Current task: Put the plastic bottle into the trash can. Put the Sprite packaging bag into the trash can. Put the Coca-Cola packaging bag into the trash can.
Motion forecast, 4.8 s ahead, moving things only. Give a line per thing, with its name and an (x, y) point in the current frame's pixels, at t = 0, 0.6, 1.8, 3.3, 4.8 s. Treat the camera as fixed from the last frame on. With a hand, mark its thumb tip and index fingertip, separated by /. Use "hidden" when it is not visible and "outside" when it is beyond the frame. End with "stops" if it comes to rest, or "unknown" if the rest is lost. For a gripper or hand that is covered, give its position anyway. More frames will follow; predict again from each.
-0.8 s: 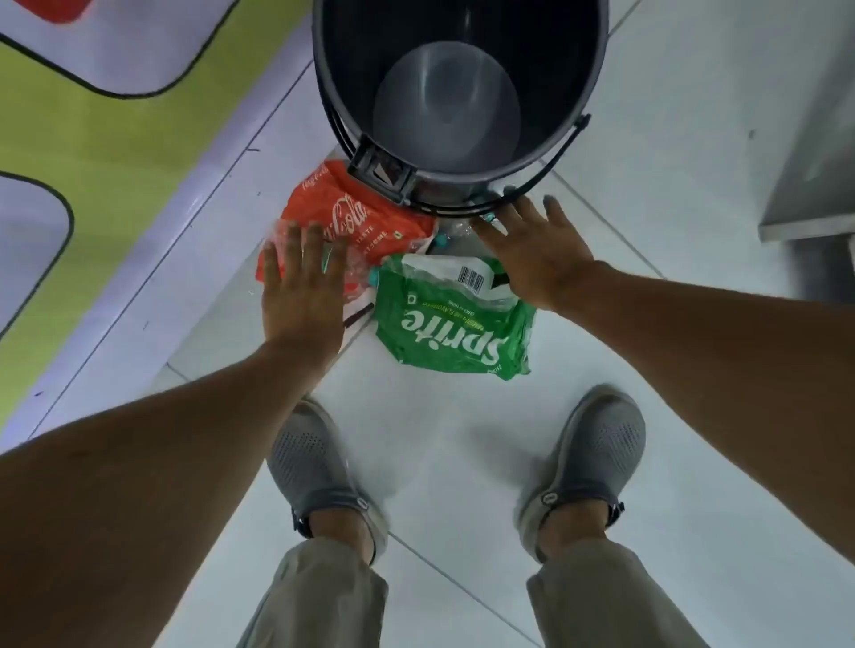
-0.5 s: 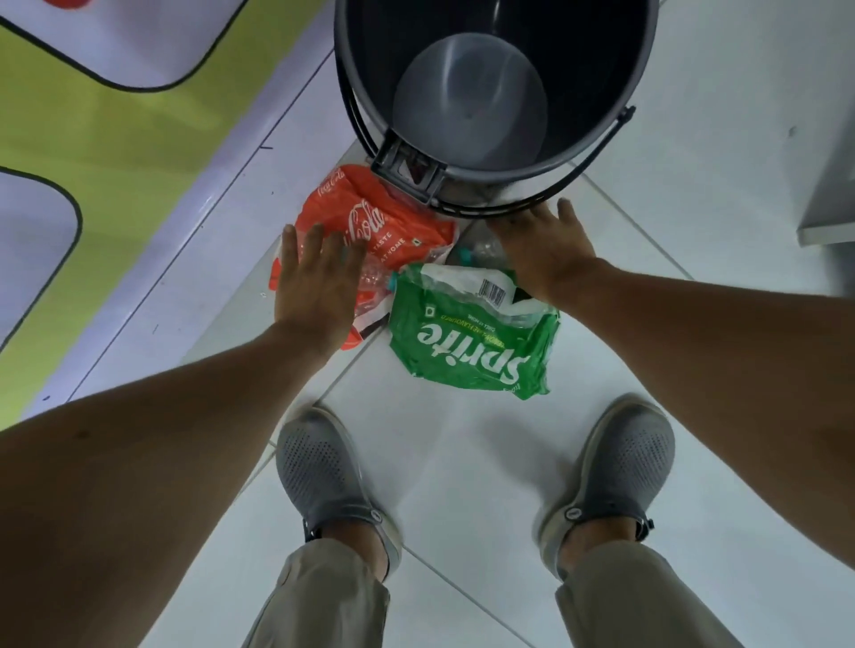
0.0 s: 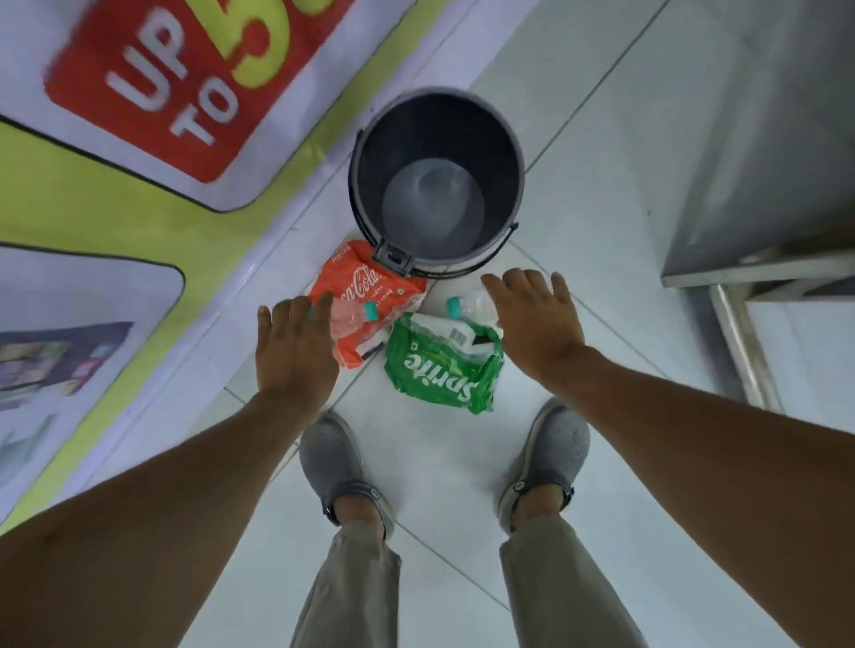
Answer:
clear plastic bottle with teal cap: (342, 318) (346, 287) (417, 214) hidden hidden
clear plastic bottle with teal cap: (482, 307) (432, 238) (452, 236) hidden hidden
green Sprite packaging bag: (445, 362) (445, 362) (445, 363) (439, 200) (449, 224)
red Coca-Cola packaging bag: (363, 294) (363, 294) (363, 294) (363, 294) (354, 318)
left hand: (317, 352)/(319, 299) (334, 308)/(323, 256) (423, 404)/(439, 340) (405, 231)/(428, 184) (349, 364)/(337, 324)
right hand: (514, 334)/(494, 279) (475, 271)/(450, 213) (460, 413)/(460, 349) (459, 236)/(448, 213) (389, 351)/(371, 328)

